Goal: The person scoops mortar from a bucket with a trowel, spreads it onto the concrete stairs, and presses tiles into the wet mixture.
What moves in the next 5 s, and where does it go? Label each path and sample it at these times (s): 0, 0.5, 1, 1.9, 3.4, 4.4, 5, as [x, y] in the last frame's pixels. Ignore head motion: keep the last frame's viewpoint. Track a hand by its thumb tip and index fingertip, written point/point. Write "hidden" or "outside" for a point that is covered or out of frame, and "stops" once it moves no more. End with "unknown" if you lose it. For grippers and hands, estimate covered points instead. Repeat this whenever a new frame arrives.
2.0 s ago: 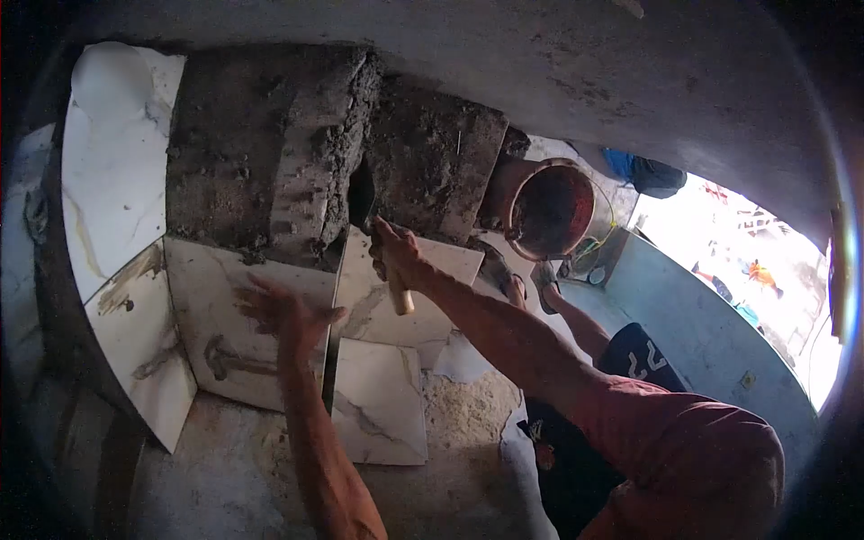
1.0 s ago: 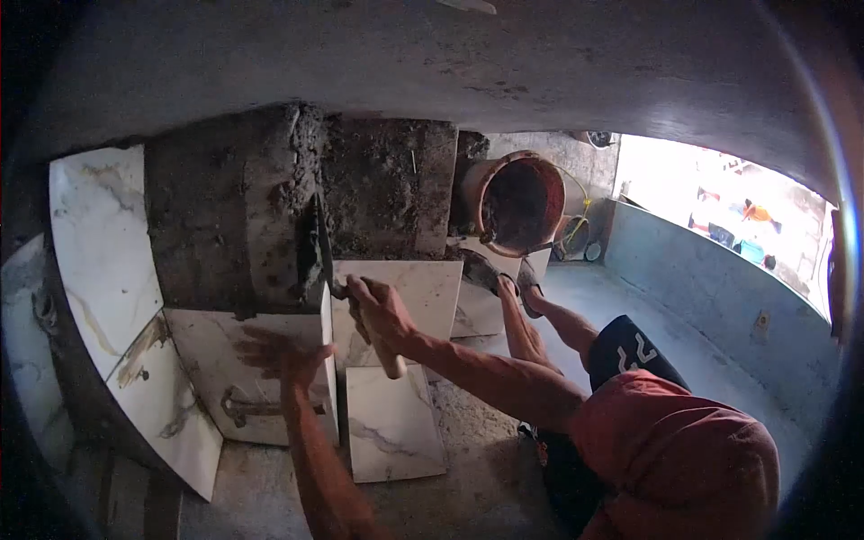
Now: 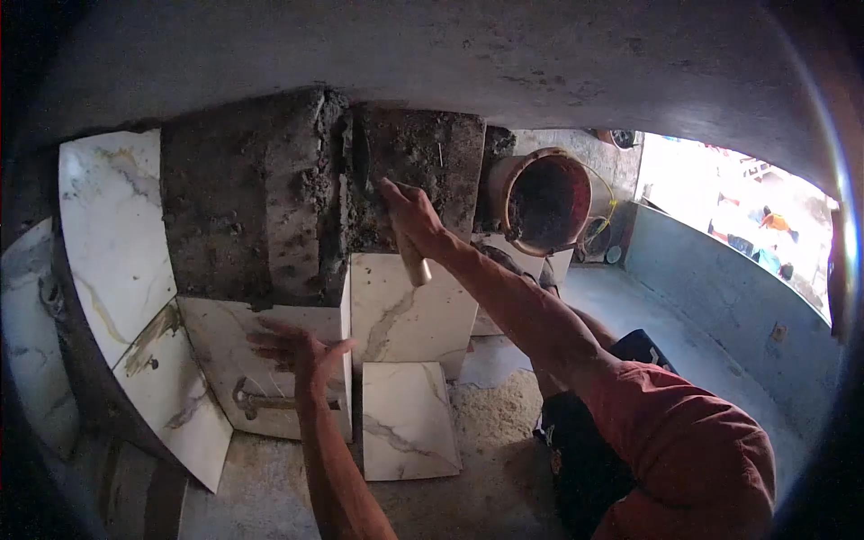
steel trowel with wooden handle: [371, 186] [370, 187] [345, 207] [541, 216] [562, 232] [569, 218] [516, 234]
left hand: [353, 345]/[312, 325] [353, 345]/[289, 324] [351, 343]/[272, 323] [332, 341]/[275, 328] [318, 341]/[277, 331] [349, 336]/[271, 324] [338, 337]/[268, 326]
right hand: [382, 181]/[378, 200] [383, 187]/[383, 207] [357, 207]/[357, 230] [558, 209]/[558, 196] [579, 240]/[579, 234] [565, 240]/[559, 237] [519, 279]/[520, 264]

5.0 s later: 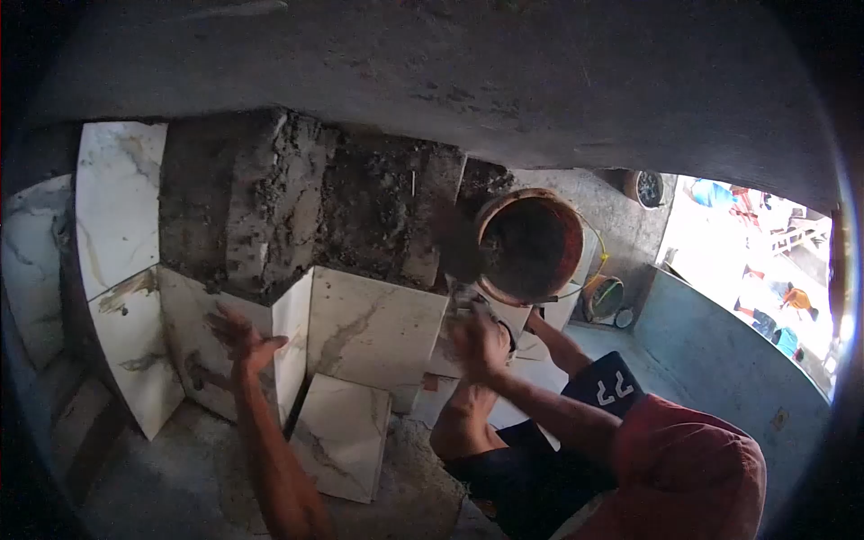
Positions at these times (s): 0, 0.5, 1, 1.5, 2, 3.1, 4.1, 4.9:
steel trowel with wooden handle: [460, 273] [531, 273] [544, 281] [473, 239] [517, 287] [537, 269] [345, 347] [529, 278]
right hand: [453, 321]/[462, 307] [539, 294]/[536, 284] [562, 292]/[564, 287] [462, 257]/[456, 261] [517, 323]/[520, 313] [547, 296]/[549, 289] [364, 372]/[362, 353] [538, 302]/[540, 296]

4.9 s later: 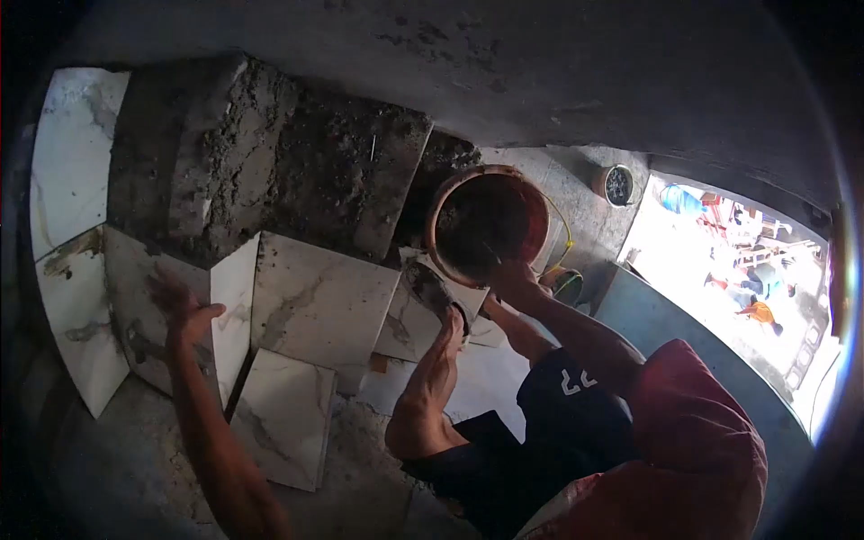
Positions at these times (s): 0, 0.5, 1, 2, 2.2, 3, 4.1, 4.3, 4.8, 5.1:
steel trowel with wooden handle: [489, 258] [457, 260] [293, 281] [302, 198] [280, 196] [229, 209] [175, 231] [238, 189] [185, 224] [233, 207]
left hand: [220, 313]/[172, 274] [215, 311]/[166, 279] [223, 308]/[160, 273] [218, 306]/[155, 272] [213, 305]/[156, 271] [216, 292]/[161, 267] [211, 280]/[164, 263] [210, 284]/[156, 270] [209, 280]/[151, 270] [214, 284]/[155, 262]
right hand: [497, 284]/[499, 278] [480, 301]/[466, 286] [289, 337]/[296, 320] [340, 204]/[333, 194] [312, 193]/[306, 186] [269, 210]/[263, 199] [202, 203]/[191, 186] [273, 184]/[266, 164] [213, 197]/[202, 187] [269, 193]/[258, 184]

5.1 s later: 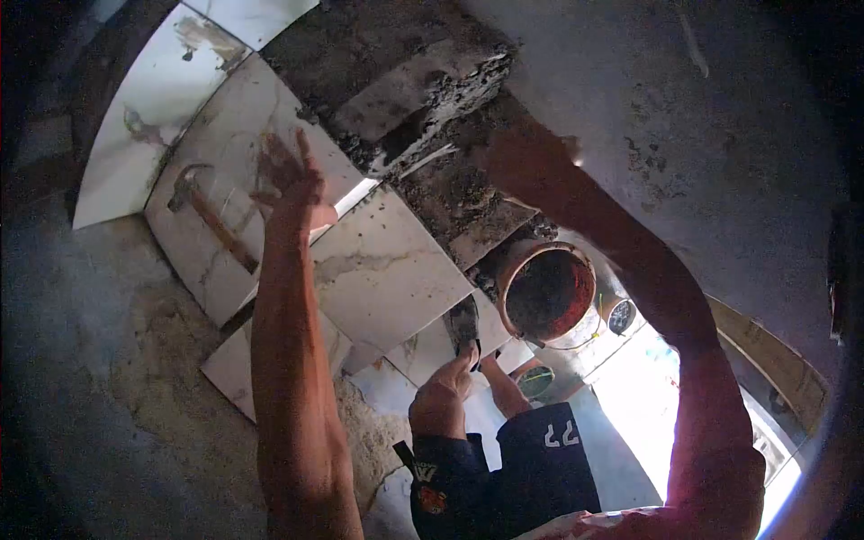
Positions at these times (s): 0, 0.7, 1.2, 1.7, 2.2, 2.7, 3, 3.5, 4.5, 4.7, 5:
steel trowel with wooden handle: [456, 148] [570, 312] [524, 312] [556, 323] [537, 325] [552, 234] [428, 243] [568, 318] [547, 312] [561, 326] [540, 316]
left hand: [333, 192]/[297, 126] [309, 216]/[291, 147] [620, 359]/[581, 366] [604, 362]/[576, 366] [611, 357]/[574, 332] [339, 215]/[310, 152] [340, 219]/[299, 135] [326, 217]/[297, 143] [315, 217]/[284, 143] [330, 217]/[302, 135] [307, 218]/[283, 145]
right hand: [501, 166]/[497, 152] [578, 328]/[586, 323] [516, 334]/[519, 333] [559, 345]/[563, 339] [543, 343]/[539, 338] [531, 287]/[518, 274] [409, 256]/[414, 250] [556, 342]/[557, 340] [546, 335]/[542, 336] [553, 340]/[556, 341] [536, 331]/[538, 333]

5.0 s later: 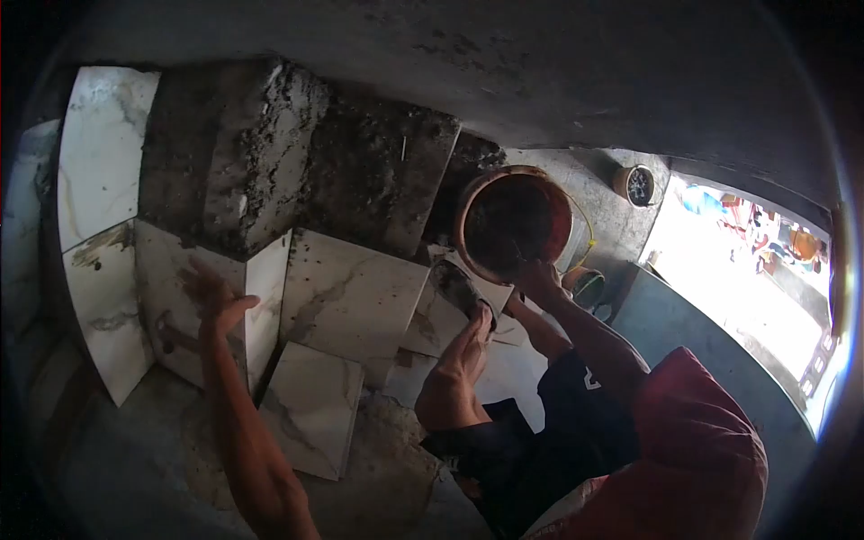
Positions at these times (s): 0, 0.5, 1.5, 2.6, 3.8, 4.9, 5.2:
steel trowel with wooden handle: [517, 256] [523, 248] [497, 256] [521, 247] [428, 244] [528, 262] [485, 238]
left hand: [250, 302]/[198, 265] [255, 301]/[195, 262] [257, 302]/[213, 268] [251, 302]/[226, 284] [251, 299]/[208, 279] [254, 304]/[220, 281] [256, 299]/[193, 260]
right hand: [519, 274]/[524, 275] [534, 277]/[532, 273] [486, 300]/[489, 288] [530, 266]/[533, 261] [419, 296]/[416, 281] [542, 273]/[545, 263] [484, 278]/[480, 272]

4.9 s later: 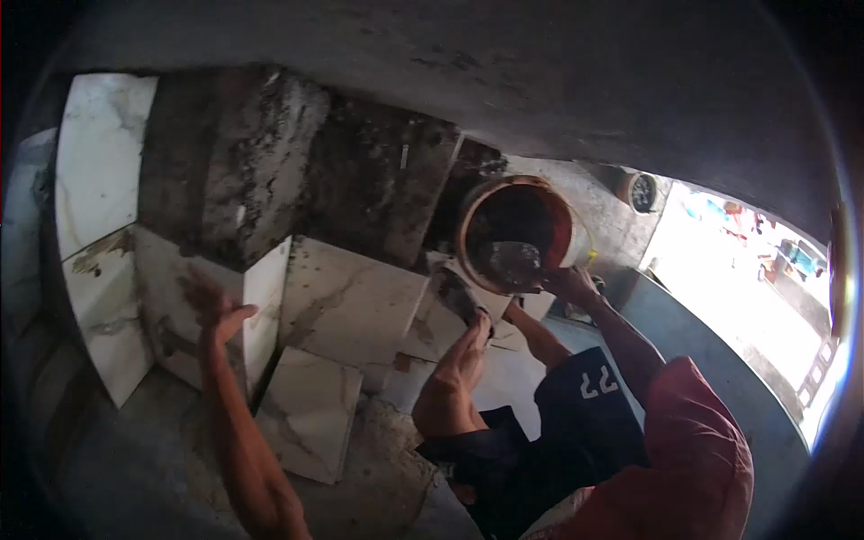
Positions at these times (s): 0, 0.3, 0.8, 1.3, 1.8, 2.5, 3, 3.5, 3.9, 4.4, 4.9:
steel trowel with wooden handle: [528, 273] [485, 250] [378, 285] [525, 250] [527, 268] [518, 267] [420, 219] [503, 292] [548, 267] [549, 250] [548, 245]
left hand: [253, 310]/[219, 286] [254, 307]/[192, 268] [256, 308]/[192, 269] [249, 309]/[201, 274] [253, 309]/[195, 274] [255, 309]/[195, 269] [254, 311]/[190, 268] [256, 311]/[200, 268] [245, 299]/[191, 273] [377, 426]/[374, 425] [310, 464]/[289, 477]
right hand: [541, 284]/[545, 274] [483, 291]/[478, 284] [370, 312]/[374, 290] [524, 271]/[528, 268] [539, 285]/[542, 277] [524, 294]/[527, 295] [377, 243]/[387, 232] [494, 322]/[484, 320] [551, 289]/[555, 277] [558, 266]/[560, 257] [554, 260]/[556, 242]

